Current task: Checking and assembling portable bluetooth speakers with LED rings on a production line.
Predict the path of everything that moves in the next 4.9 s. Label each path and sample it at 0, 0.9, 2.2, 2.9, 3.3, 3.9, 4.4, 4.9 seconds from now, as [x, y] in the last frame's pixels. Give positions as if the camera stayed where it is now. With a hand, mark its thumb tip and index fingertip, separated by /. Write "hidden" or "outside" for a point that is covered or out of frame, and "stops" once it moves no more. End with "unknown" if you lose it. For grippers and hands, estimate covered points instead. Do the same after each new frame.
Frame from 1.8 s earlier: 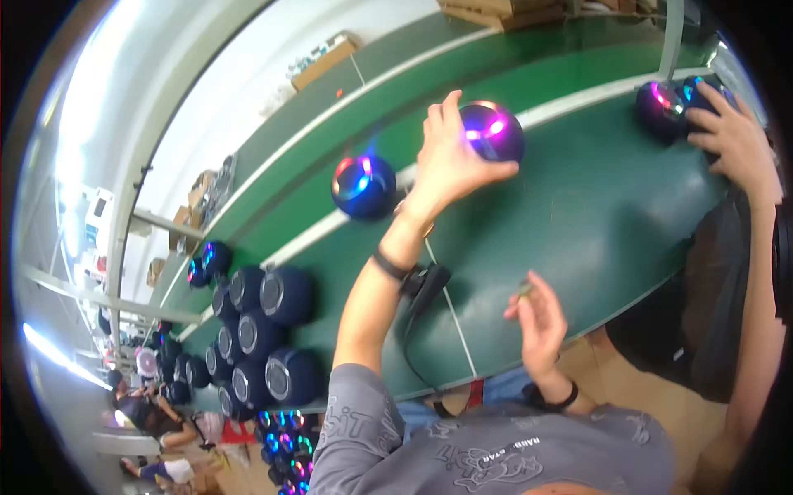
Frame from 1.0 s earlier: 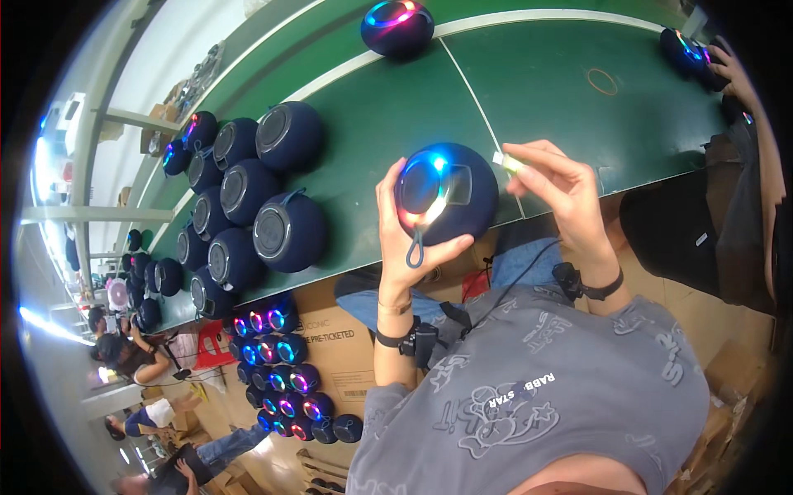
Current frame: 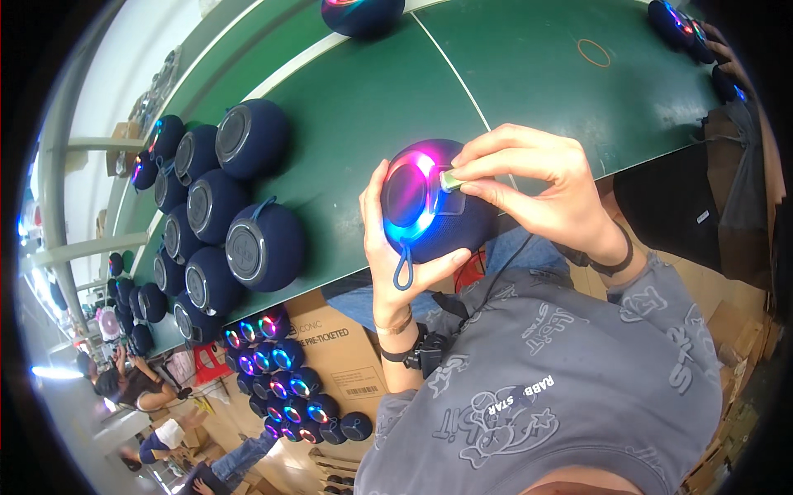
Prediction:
navy round LED speaker: [439, 199] [414, 209] [415, 217] [415, 219] [414, 218] [416, 215] [434, 217] [439, 221]
small green USB drive: [451, 179] [474, 216] [468, 253] [468, 257] [466, 258] [471, 255] [486, 262] [489, 248]
left hand: [471, 250]/[386, 163] [445, 287]/[349, 161] [409, 233]/[362, 195] [408, 237]/[361, 199] [407, 240]/[361, 200] [405, 228]/[361, 192] [369, 250]/[377, 190] [387, 259]/[382, 195]
right hand: [475, 186]/[462, 171] [483, 250]/[468, 175] unknown

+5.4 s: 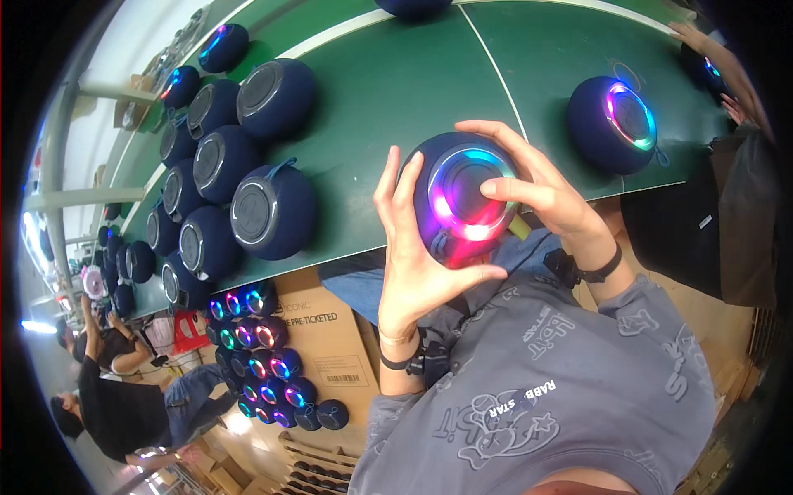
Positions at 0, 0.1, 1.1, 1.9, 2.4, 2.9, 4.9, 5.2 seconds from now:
navy round LED speaker: [461, 197] [456, 195] [309, 394] [320, 392] [302, 394] hidden [321, 388] [321, 388]
navy round LED speaker: hidden hidden hidden hidden hidden [236, 14] [468, 190] [474, 194]
small green USB drive: [519, 228] [515, 224] [356, 322] [457, 99] [494, 119] [494, 153] [500, 175] [514, 187]
left hand: [505, 259]/[409, 156] [498, 251]/[406, 157] [353, 364]/[307, 405] [341, 368]/[319, 389] [313, 374]/[296, 392] [263, 16]/[184, 10] [486, 242]/[445, 130] [496, 234]/[456, 141]
right hand: [483, 185]/[459, 128] [479, 188]/[463, 120] [369, 318]/[347, 315] [475, 115]/[462, 93] [507, 132]/[500, 107] [503, 162]/[499, 143] [504, 185]/[496, 165] [519, 196]/[509, 183]

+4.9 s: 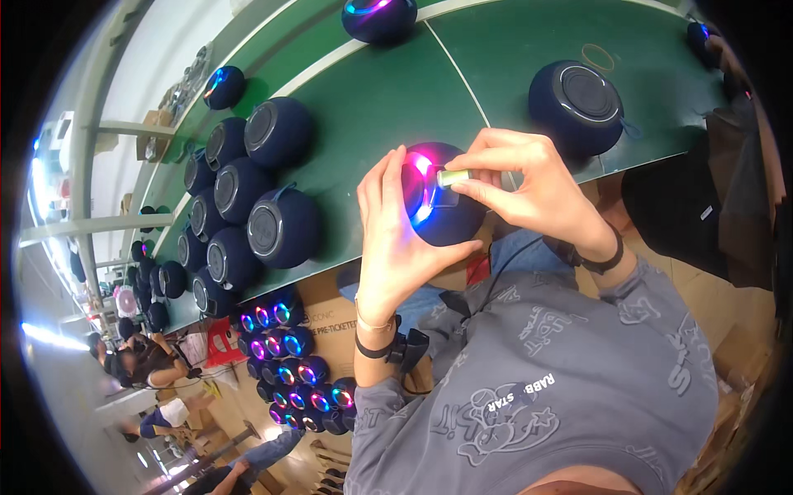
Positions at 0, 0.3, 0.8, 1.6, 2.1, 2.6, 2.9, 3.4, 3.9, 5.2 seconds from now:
navy round LED speaker: [440, 194] [446, 197] [415, 205] [432, 210] [435, 209] [435, 210] [437, 210] [439, 209] [437, 206] [444, 209]
small green USB drive: [454, 177] [471, 186] [440, 218] [478, 236] [485, 234] [484, 237] [484, 240] [486, 242] [483, 238] [491, 241]
left hand: [464, 240]/[406, 145] [473, 232]/[417, 153] [457, 258]/[357, 163] [417, 229]/[381, 178] [427, 232]/[384, 180] [425, 232]/[384, 181] [434, 237]/[392, 180] [434, 237]/[392, 180] [409, 216]/[379, 179] [384, 240]/[389, 178]
right hand: [458, 185]/[448, 168] [476, 193]/[466, 182] [466, 237]/[463, 127] unknown

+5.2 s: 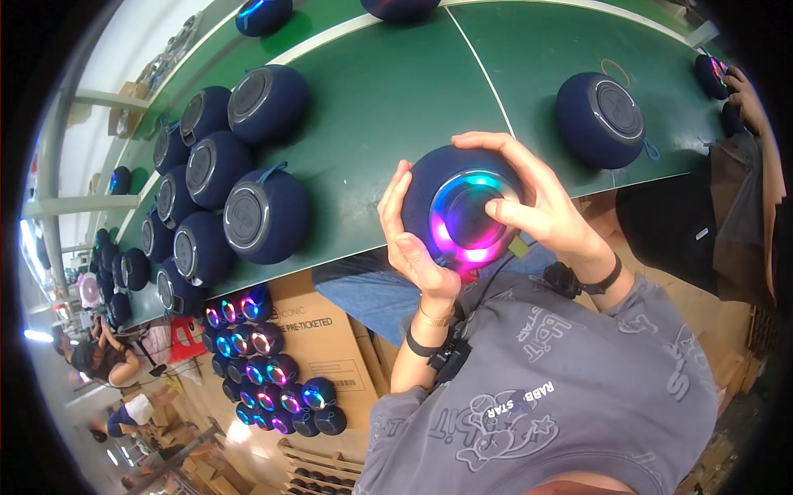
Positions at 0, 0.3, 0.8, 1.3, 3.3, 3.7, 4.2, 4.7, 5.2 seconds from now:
navy round LED speaker: [463, 208] [460, 193] [449, 185] [358, 349] [269, 380] hidden hidden hidden [304, 365]
navy round LED speaker: [264, 15] [264, 15] [264, 15] [264, 15] [264, 15] [264, 15] outside [380, 74] [415, 190]
small green USB drive: [518, 247] [517, 218] [500, 183] hidden [487, 139] [478, 154] [475, 163] [506, 141] [485, 168]
left hand: [401, 239]/[402, 167] [496, 254]/[405, 155] [495, 222]/[388, 169] [408, 344]/[320, 398] [281, 360]/[274, 394] [278, 79]/[200, 51] [335, 5]/outside [397, 121]/[363, 17] [452, 236]/[377, 148]
right hand: [495, 209]/[463, 143] [487, 179]/[462, 125] [506, 201]/[501, 178] [409, 333]/[380, 334] [495, 144]/[495, 130] [487, 160]/[487, 148] [486, 175]/[482, 160] [519, 157]/[518, 136] [508, 179]/[509, 159]

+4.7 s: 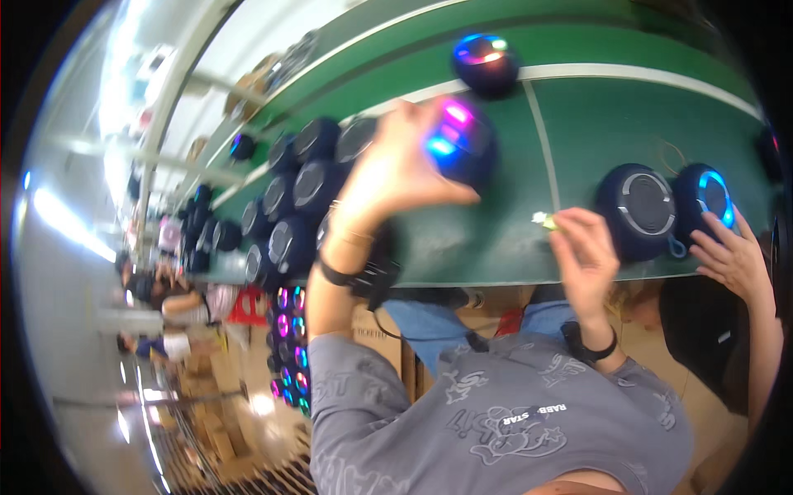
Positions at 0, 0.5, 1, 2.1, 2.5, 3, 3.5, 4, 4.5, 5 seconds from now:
navy round LED speaker: [456, 145] [467, 246] [466, 246] [485, 269] [481, 276] [481, 281] [481, 280] [480, 281] [479, 279] [500, 275]
small green USB drive: [544, 220] [505, 244] [464, 247] [505, 304] [498, 321] [498, 326] [499, 326] [498, 327] [496, 325] [520, 326]
left hand: [459, 190]/[442, 98] [484, 290]/[438, 209] [479, 292]/[441, 208] [457, 285]/[432, 220] [462, 287]/[448, 233] [462, 295]/[447, 240] [462, 293]/[446, 239] [462, 295]/[447, 239] [462, 288]/[445, 238] [440, 287]/[459, 232]
right hand: [553, 236]/[554, 218] [524, 256]/[522, 241] [481, 251]/[474, 241] [492, 327]/[506, 212] [484, 328]/[493, 238] [485, 330]/[490, 246] [485, 331]/[490, 245] [485, 331]/[489, 245] [493, 337]/[493, 231] [505, 293]/[512, 219]

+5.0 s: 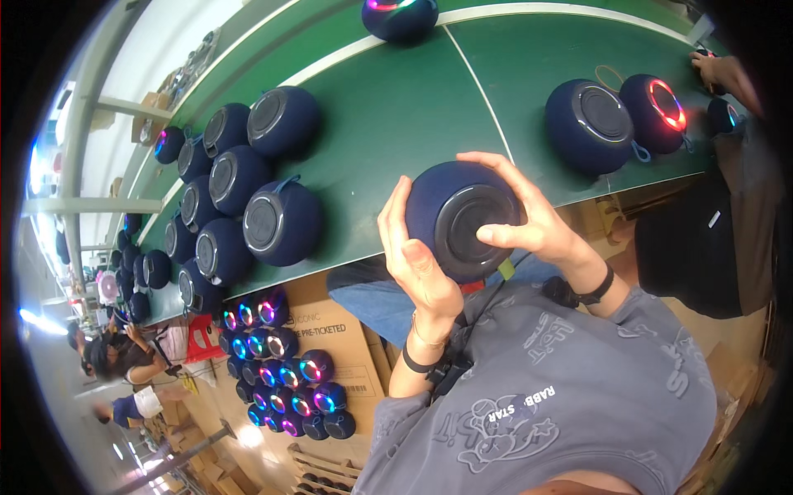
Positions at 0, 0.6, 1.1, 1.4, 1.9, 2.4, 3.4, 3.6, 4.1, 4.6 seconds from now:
navy round LED speaker: [462, 220] [479, 173] [454, 174] [460, 171] [461, 177] [440, 197] [451, 197] [456, 191] [448, 194] [443, 195]
small green USB drive: [506, 269] [522, 237] [498, 222] [496, 213] [506, 219] [491, 235] [498, 259] [501, 247] [493, 248] [487, 246]
left hand: [404, 245]/[406, 181] [406, 168]/[423, 119] [382, 157]/[309, 124] [168, 213]/[147, 228] [576, 485]/[583, 463] [604, 464]/[654, 455] [432, 226]/[389, 152] [430, 211]/[403, 148] [441, 203]/[395, 158] [433, 210]/[390, 165]
right hand: [478, 236]/[462, 155] [495, 189]/[475, 113] [490, 158]/[457, 144] [492, 151]/[468, 150] [497, 159]/[475, 162] [479, 177]/[454, 176] [473, 210]/[470, 123] [472, 193]/[468, 123] [464, 198]/[460, 129] [452, 200]/[446, 133]

